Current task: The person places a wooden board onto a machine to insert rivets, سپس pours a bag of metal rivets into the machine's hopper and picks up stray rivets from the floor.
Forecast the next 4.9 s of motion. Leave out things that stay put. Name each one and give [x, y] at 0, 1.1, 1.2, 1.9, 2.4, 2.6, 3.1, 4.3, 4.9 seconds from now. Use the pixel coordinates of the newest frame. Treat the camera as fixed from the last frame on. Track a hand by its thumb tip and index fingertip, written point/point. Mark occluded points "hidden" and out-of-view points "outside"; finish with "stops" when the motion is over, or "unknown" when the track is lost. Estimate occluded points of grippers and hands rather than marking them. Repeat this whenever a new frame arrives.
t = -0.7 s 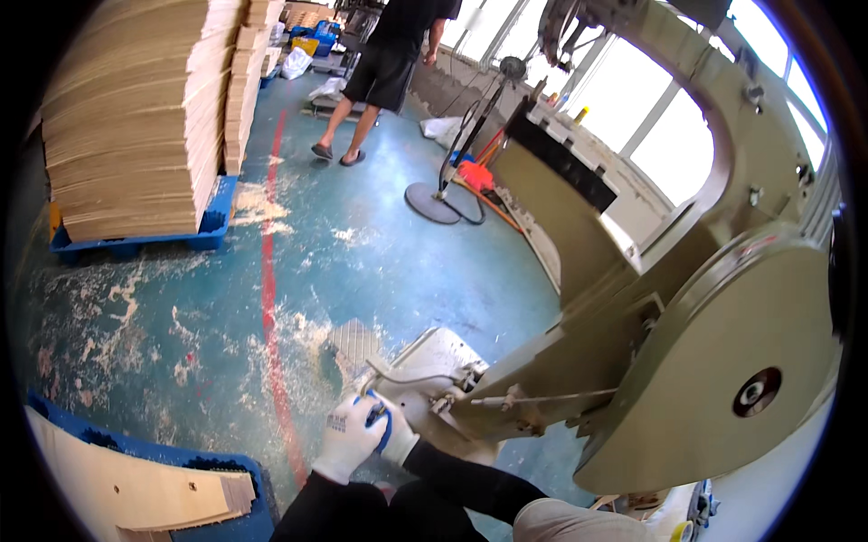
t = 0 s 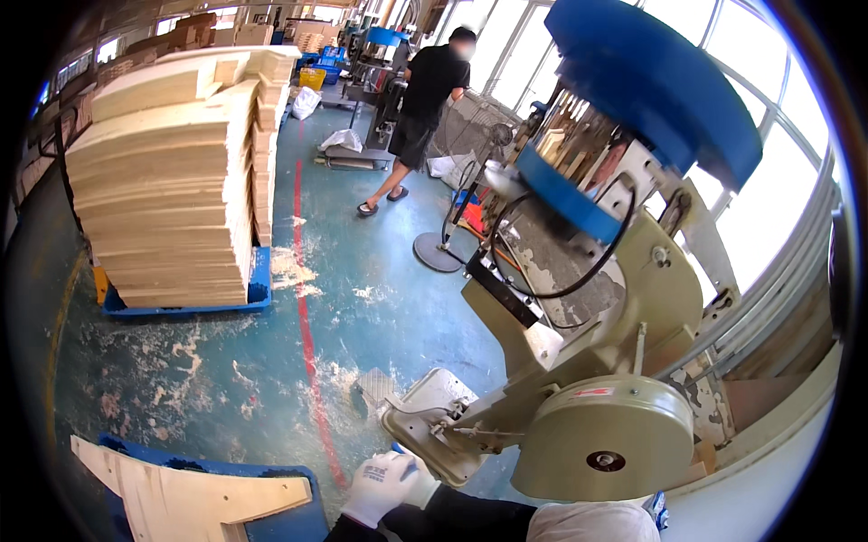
handful of brass rivets: hidden [807, 352] [825, 324] hidden hidden hidden hidden hidden hidden
left hand: [416, 472]/[409, 463] [402, 357]/[402, 356] [400, 357]/[398, 356] [329, 340]/[329, 343] [364, 286]/[362, 290] [394, 262]/[394, 266] [491, 195]/[497, 203] [656, 301]/[664, 317] [659, 308]/[672, 321]
right hand: [399, 444]/[389, 455] [818, 330]/[806, 325] unknown

